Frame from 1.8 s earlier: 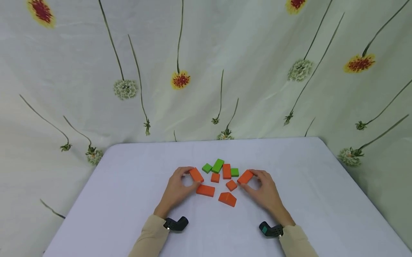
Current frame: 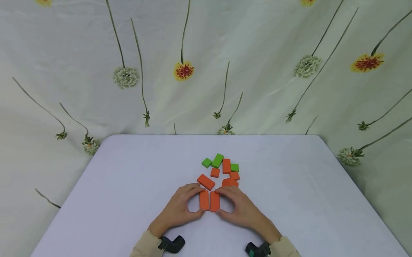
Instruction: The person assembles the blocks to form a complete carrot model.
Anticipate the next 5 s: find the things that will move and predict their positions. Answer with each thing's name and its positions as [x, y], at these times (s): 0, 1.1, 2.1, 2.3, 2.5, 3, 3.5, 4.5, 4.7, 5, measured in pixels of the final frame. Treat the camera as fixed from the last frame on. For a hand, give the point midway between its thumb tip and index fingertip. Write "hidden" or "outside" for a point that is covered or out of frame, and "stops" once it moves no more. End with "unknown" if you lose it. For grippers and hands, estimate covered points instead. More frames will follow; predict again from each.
orange rectangular block: [206, 182] [204, 182] [223, 182] [223, 182] [226, 183] [227, 183] [229, 183] [224, 200] stops
right hand: [207, 201] [205, 192] [216, 184] [219, 184] [221, 182] [217, 185] [220, 183] [215, 199] stops

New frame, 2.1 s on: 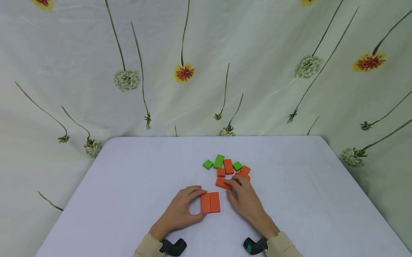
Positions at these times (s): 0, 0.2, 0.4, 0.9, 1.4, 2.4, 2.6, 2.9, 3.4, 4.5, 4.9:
orange rectangular block: [224, 183] [225, 184] [227, 185] [228, 185] [230, 185] [225, 202] [225, 202] [225, 200] [225, 197] stops
right hand: [218, 186] [220, 185] [223, 183] [219, 186] [222, 184] [217, 200] [217, 200] [216, 199] [217, 197] [218, 176] [214, 174]

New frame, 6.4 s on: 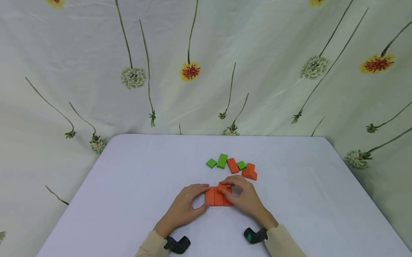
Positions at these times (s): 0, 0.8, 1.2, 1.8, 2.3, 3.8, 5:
orange square block: [222, 188] [217, 211] stops
right hand: [214, 187] [208, 211] [207, 213] [207, 213] [212, 196] [247, 169] [245, 170]

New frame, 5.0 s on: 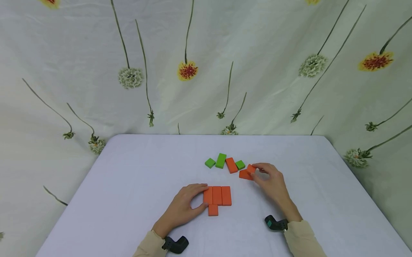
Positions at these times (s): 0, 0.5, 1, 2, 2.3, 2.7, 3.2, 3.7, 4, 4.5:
orange square block: [251, 169] [241, 181] [230, 195] [224, 211] stops
right hand: [244, 170] [233, 181] [222, 196] [216, 211] [215, 210] [215, 206] [221, 187] [227, 170] stops

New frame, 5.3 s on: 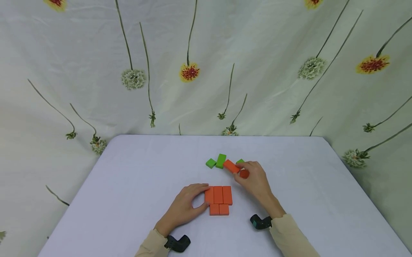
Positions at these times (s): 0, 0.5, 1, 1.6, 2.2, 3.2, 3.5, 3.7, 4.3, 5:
orange rectangular block: [232, 167] [229, 178] [224, 196] [221, 217] [220, 221] stops
right hand: [228, 170] [226, 181] [222, 198] [219, 216] [218, 221] [218, 219] [221, 207] [227, 194] [243, 172] [243, 176]

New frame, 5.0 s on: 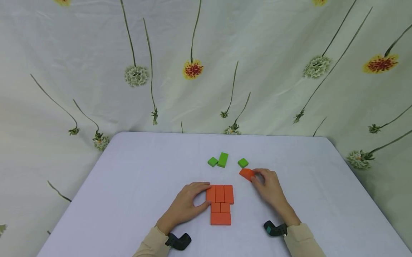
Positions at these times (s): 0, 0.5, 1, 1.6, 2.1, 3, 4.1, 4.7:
orange triangular block: [247, 174] [245, 175] [243, 178] [235, 186] [228, 203] [221, 229] stops
right hand: [245, 175] [241, 176] [239, 179] [232, 187] [226, 203] [218, 228] [221, 214] [221, 178]

